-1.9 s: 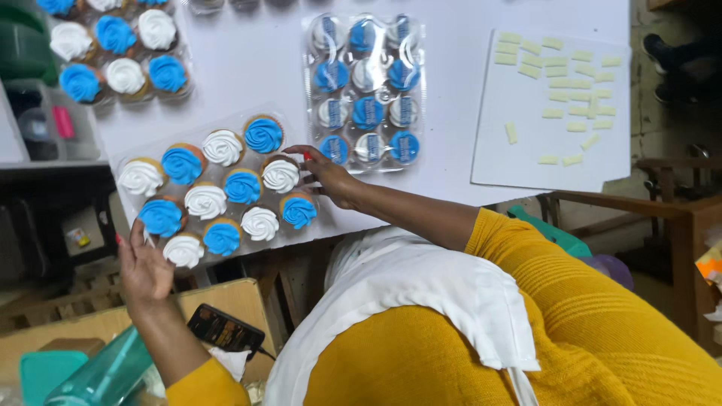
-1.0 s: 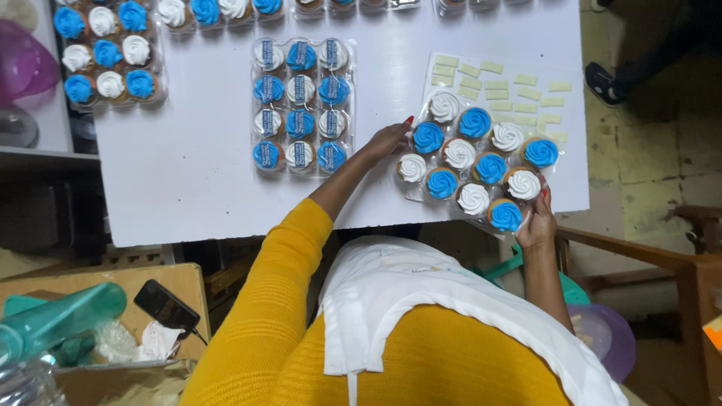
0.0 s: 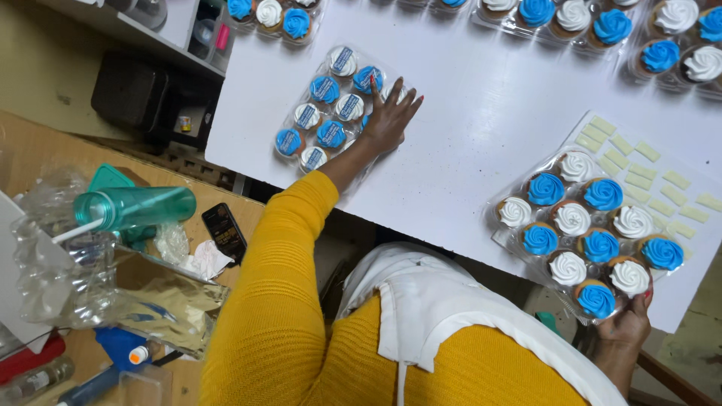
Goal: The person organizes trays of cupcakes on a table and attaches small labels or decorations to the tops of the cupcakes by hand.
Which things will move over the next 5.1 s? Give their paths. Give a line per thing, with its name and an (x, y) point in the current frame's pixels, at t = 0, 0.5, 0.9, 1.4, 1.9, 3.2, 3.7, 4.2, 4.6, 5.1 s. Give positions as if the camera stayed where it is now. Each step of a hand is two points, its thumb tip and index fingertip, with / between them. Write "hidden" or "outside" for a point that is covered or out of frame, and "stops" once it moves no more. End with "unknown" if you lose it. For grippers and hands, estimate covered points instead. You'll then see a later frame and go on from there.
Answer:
clear tray of blue and white swirl cupcakes: (587, 233) (587, 232) (585, 232) (583, 232) (558, 208) (462, 123) stops
clear tray of fully labelled cupcakes: (336, 118) (293, 106) (276, 102) stops
small blue printed topper with cream back: (653, 269) (653, 269) (653, 269) (653, 269) (653, 269) (667, 288) (556, 246) (532, 226) (492, 226) (474, 176)
left hand: (400, 125)/(419, 93) (373, 145)/(375, 107) (340, 142)/(342, 101) (501, 168)/(503, 172) (483, 160)/(492, 168) (568, 247)/(582, 223) (564, 229)/(572, 232) (523, 209)/(540, 198) (512, 211)/(515, 205) (466, 173)/(473, 173)
right hand: (643, 289)/(648, 268) (647, 288)/(643, 263) (644, 287)/(647, 266) (648, 292)/(640, 274) (624, 256)/(634, 242) (653, 276)/(685, 280) (631, 255)/(636, 250) (639, 237)/(670, 241) (587, 216)/(603, 225) (491, 180)/(494, 172)

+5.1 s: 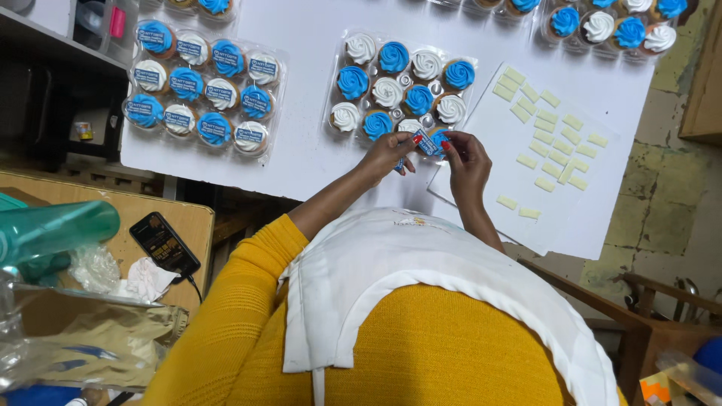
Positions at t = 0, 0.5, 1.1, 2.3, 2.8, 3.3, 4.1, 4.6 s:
small blue printed topper with cream back: (426, 142) (413, 173) (435, 156) hidden hidden (445, 141) stops
small blue printed topper with cream back: (400, 165) (400, 174) (409, 149) (407, 143) (412, 132) stops
small blue printed topper with cream back: (485, 162) (485, 162) (485, 162) (485, 162) (485, 162) (480, 159) (469, 153) (408, 142)
left hand: (418, 142)/(423, 141) (409, 176)/(413, 171) (424, 155)/(428, 149) (402, 148)/(408, 135) (394, 126)/(392, 112) (411, 135)/(395, 114) (431, 162)/(436, 153) (397, 140)/(403, 129)
right hand: (443, 143)/(445, 136) (412, 171)/(414, 155) (445, 157)/(452, 141) (421, 142)/(418, 128) (429, 138)/(425, 127) (444, 131)/(447, 122) (476, 147)/(483, 156) (415, 143)/(420, 126)

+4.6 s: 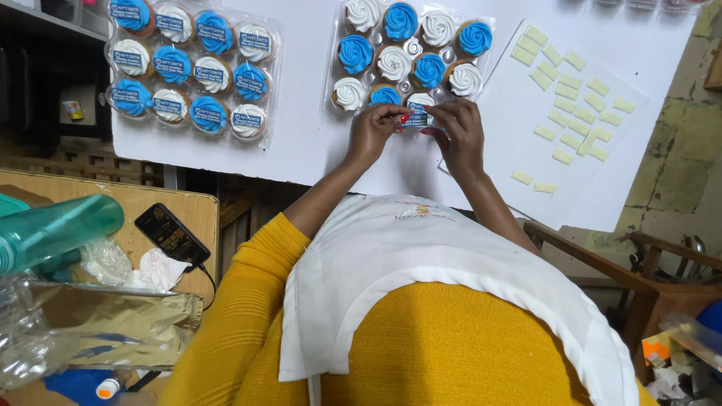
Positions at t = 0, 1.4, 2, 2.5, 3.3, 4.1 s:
small blue printed topper with cream back: (414, 120) (383, 103) stops
small blue printed topper with cream back: (562, 157) (562, 157) (562, 157) (562, 157) (569, 153) (453, 128)
left hand: (403, 118)/(408, 106) (361, 119)/(379, 104) (386, 114)/(405, 100) (393, 119)/(414, 103) (390, 117)/(408, 101) (456, 114)/(465, 97)
right hand: (423, 125)/(429, 106) (544, 168)/(552, 164) (548, 191)/(557, 187) (567, 164)/(577, 152) (561, 156)/(578, 154) (460, 123)/(465, 121)

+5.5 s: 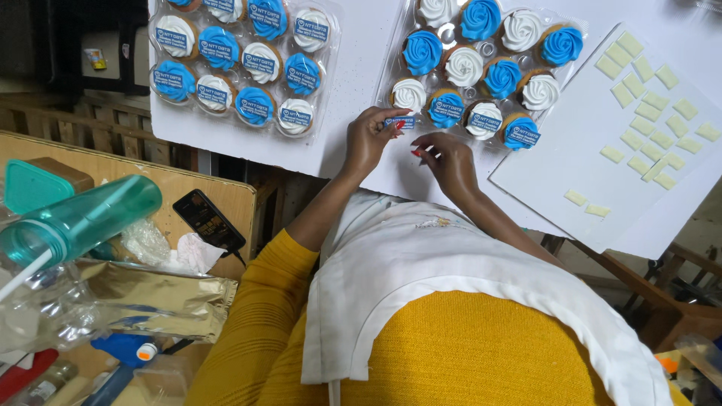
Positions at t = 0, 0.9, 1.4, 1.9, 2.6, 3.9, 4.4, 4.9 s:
small blue printed topper with cream back: (399, 122) (406, 98) (406, 97) stops
bunch of blue printed toppers: hidden hidden hidden hidden (628, 40) (535, 157) (487, 161) (474, 160)
small blue printed topper with cream back: hidden hidden hidden hidden hidden (555, 138) (552, 123) (540, 89)
left hand: (396, 120)/(405, 108) (387, 100)/(380, 90) (402, 97)/(384, 76) (400, 91)/(383, 79) (434, 116)/(424, 100) (532, 108)/(570, 109) (499, 139)/(511, 130) (472, 152)/(482, 136)
right hand: (417, 154)/(413, 147) (421, 108)/(422, 97) (454, 102)/(459, 95) (619, 81)/(640, 58) (607, 50)/(648, 28) (578, 145)/(592, 127) (561, 124)/(567, 122) (557, 87)/(565, 86)

